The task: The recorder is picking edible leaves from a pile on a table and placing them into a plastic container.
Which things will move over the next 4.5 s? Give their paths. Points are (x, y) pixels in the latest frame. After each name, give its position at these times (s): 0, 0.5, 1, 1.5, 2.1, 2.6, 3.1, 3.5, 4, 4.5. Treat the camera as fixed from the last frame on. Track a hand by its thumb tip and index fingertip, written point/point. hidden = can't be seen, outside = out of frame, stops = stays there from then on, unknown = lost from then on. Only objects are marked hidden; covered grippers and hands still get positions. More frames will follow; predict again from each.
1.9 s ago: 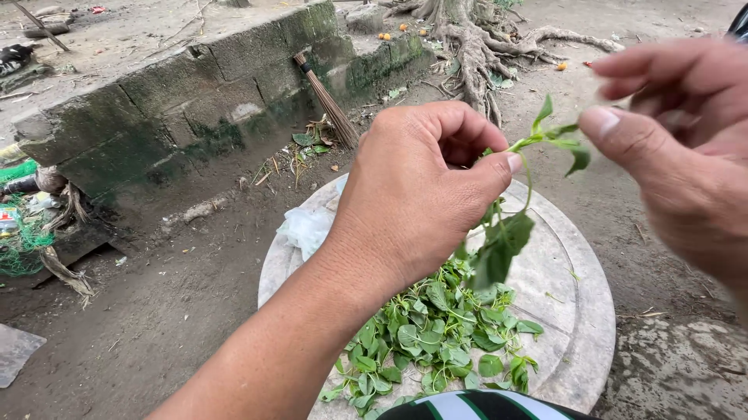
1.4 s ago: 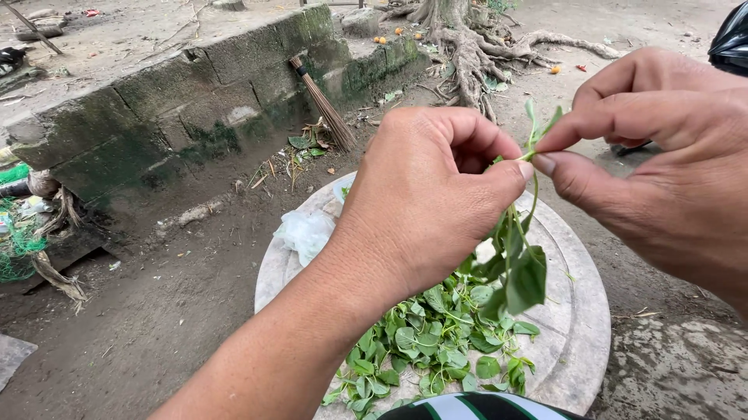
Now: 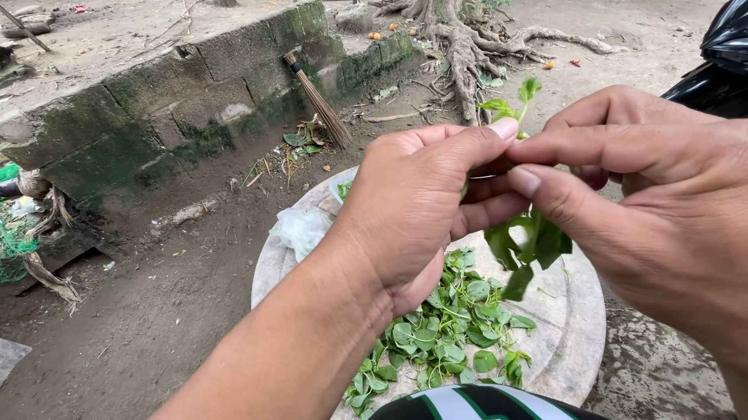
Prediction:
green sprig with large drooping leaves: (526, 201) (541, 214) (524, 206) (531, 214) (451, 183) (397, 153) (390, 165) hidden hidden hidden
tangled clump of green leaves: hidden hidden hidden hidden hidden hidden hidden (415, 199) (413, 248) hidden
left hand: (500, 124)/(511, 154) (517, 137)/(529, 160) (534, 156)/(526, 175) (515, 149)/(513, 170) (453, 175)/(450, 174) (400, 156)/(396, 150) (411, 241)/(412, 237) (386, 188)/(388, 182) (339, 248)/(340, 239) (410, 273)/(441, 255)
right hand: (522, 168)/(512, 149) (569, 119)/(570, 105) (551, 154)/(547, 141) (585, 177)/(596, 180) (573, 171)/(571, 168) (579, 293)/(591, 297) (500, 309)/(515, 318) (468, 300)/(481, 306) (478, 322)/(479, 323) (504, 333)/(507, 335)

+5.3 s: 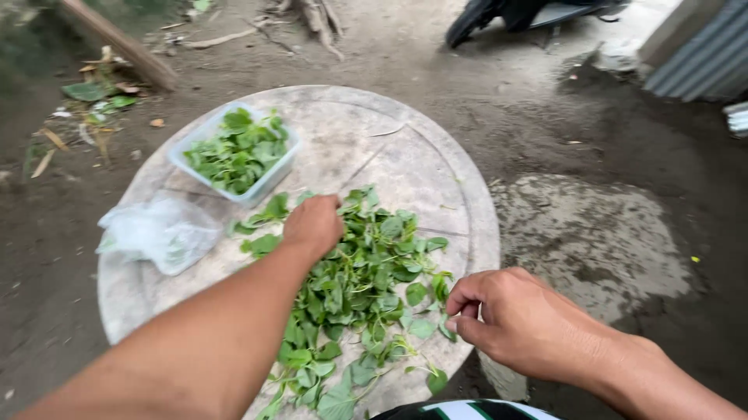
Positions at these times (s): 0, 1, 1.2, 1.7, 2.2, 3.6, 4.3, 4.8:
green sprig with a long-stalked leaf: hidden (392, 172) (420, 164) (468, 171) (460, 172) (505, 145) (476, 131) (457, 155)
left hand: (333, 217)/(339, 204) (344, 119)/(350, 107) (378, 128)/(381, 115) (448, 150)/(413, 124) (462, 171)/(443, 128) (465, 123)/(453, 100) (468, 107)/(451, 102) (449, 136)/(437, 125)
right hand: (458, 324)/(456, 319) (418, 142)/(397, 110) (426, 134)/(408, 109) (448, 119)/(433, 137) (460, 122)/(438, 132) (495, 116)/(467, 145) (481, 90)/(482, 61) (469, 140)/(467, 112)

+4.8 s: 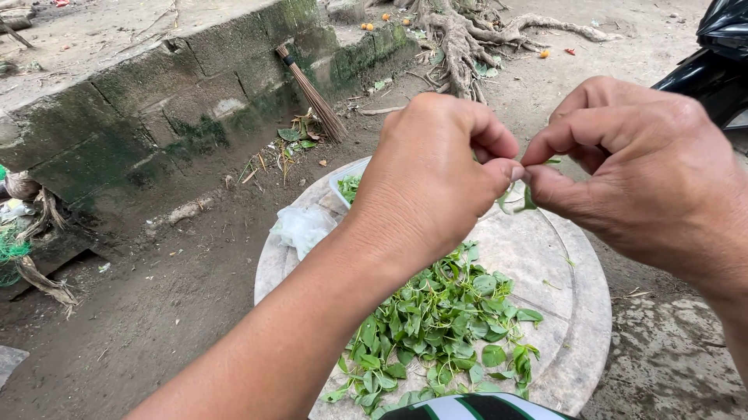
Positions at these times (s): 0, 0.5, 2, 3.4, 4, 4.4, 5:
green sprig with a long-stalked leaf: (522, 181) (526, 137) hidden hidden hidden hidden hidden
small green leafy sprig: hidden hidden (476, 225) (572, 161) (566, 173) (617, 168) (521, 159)
left hand: (513, 163)/(508, 156) (496, 147)/(490, 147) (455, 221)/(464, 209) (560, 155)/(557, 143) (551, 164)/(553, 118) (567, 156)/(573, 134) (525, 140)/(534, 134)
right hand: (537, 175)/(539, 156) (536, 162)/(536, 152) (506, 233)/(510, 204) (593, 142)/(584, 150) (583, 143)/(582, 145) (609, 148)/(584, 155) (549, 154)/(542, 142)

